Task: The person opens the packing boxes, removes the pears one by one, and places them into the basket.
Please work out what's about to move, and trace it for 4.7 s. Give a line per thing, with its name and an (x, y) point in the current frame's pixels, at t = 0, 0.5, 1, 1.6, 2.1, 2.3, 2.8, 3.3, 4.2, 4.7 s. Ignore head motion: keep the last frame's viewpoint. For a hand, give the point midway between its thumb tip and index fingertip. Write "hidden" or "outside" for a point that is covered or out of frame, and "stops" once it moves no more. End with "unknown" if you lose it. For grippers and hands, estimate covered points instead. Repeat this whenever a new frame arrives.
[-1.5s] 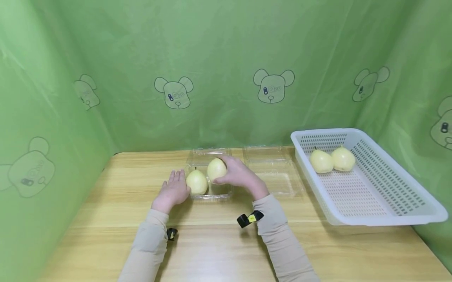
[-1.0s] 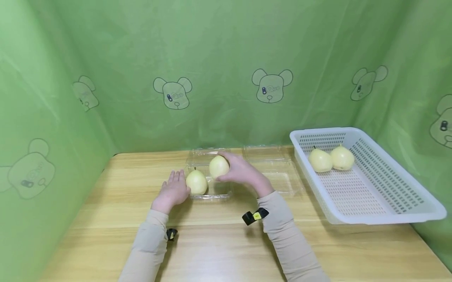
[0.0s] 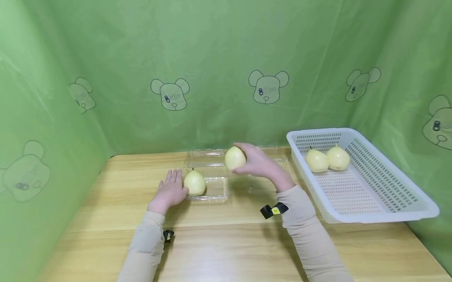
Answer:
pale yellow pear: (236, 159) (248, 154) (260, 150) (275, 148) (289, 148) (295, 149) (305, 148) (314, 150) (329, 155) (335, 159)
right hand: (244, 157) (257, 153) (269, 148) (283, 145) (297, 146) (302, 147) (311, 145) (321, 148) (335, 151) (340, 154)

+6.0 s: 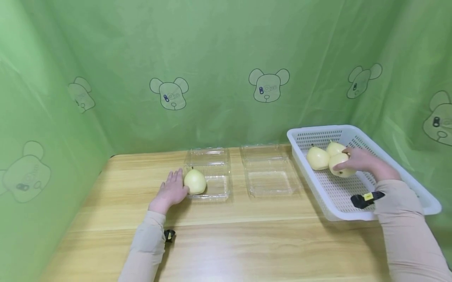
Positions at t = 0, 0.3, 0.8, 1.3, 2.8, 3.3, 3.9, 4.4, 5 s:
pale yellow pear: (342, 165) (343, 167) (345, 169) (347, 170) (348, 173) stops
right hand: (348, 159) (350, 162) (350, 166) (353, 168) (354, 165) (355, 164) (357, 159) (359, 158) (367, 147)

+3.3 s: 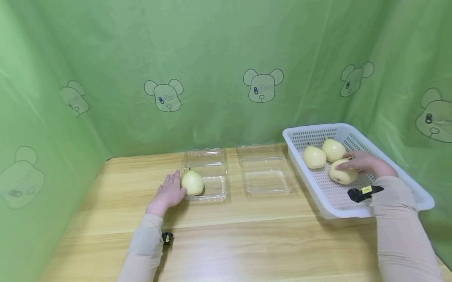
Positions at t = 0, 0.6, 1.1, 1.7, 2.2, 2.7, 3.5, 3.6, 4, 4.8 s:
right hand: (351, 161) (352, 157) (353, 156) (362, 145) (368, 135) (369, 128) (353, 121) (351, 121) (336, 120) (330, 120)

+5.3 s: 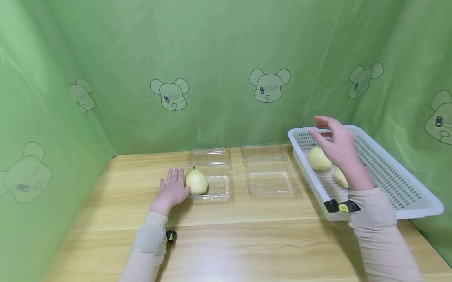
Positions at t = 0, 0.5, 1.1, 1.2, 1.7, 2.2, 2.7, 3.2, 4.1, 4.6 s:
right hand: (322, 123) (299, 130) (269, 141) (262, 145) (240, 159) (224, 173) (216, 177) (210, 177) (205, 178) (203, 180)

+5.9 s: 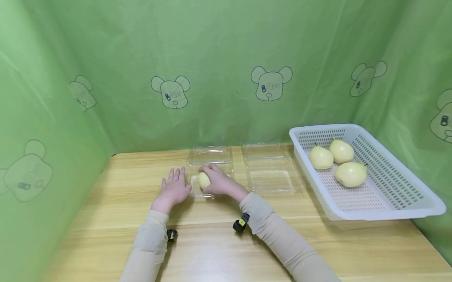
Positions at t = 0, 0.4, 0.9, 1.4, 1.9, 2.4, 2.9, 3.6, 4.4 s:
pale yellow pear: (206, 180) (206, 180) (206, 180) (208, 179) (211, 177) (214, 173) (220, 168) (227, 165) (238, 160)
right hand: (213, 180) (213, 180) (213, 180) (215, 178) (217, 176) (221, 173) (226, 169) (233, 165) (245, 159)

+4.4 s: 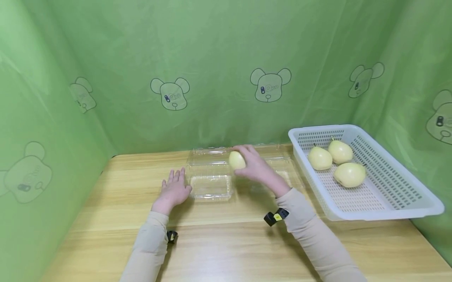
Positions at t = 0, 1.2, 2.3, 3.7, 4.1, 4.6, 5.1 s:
pale yellow pear: (238, 161) (262, 153) (290, 146) (320, 143) (325, 142) (328, 142) (329, 145)
right hand: (245, 160) (269, 151) (296, 145) (325, 140) (330, 139) (334, 138) (335, 141)

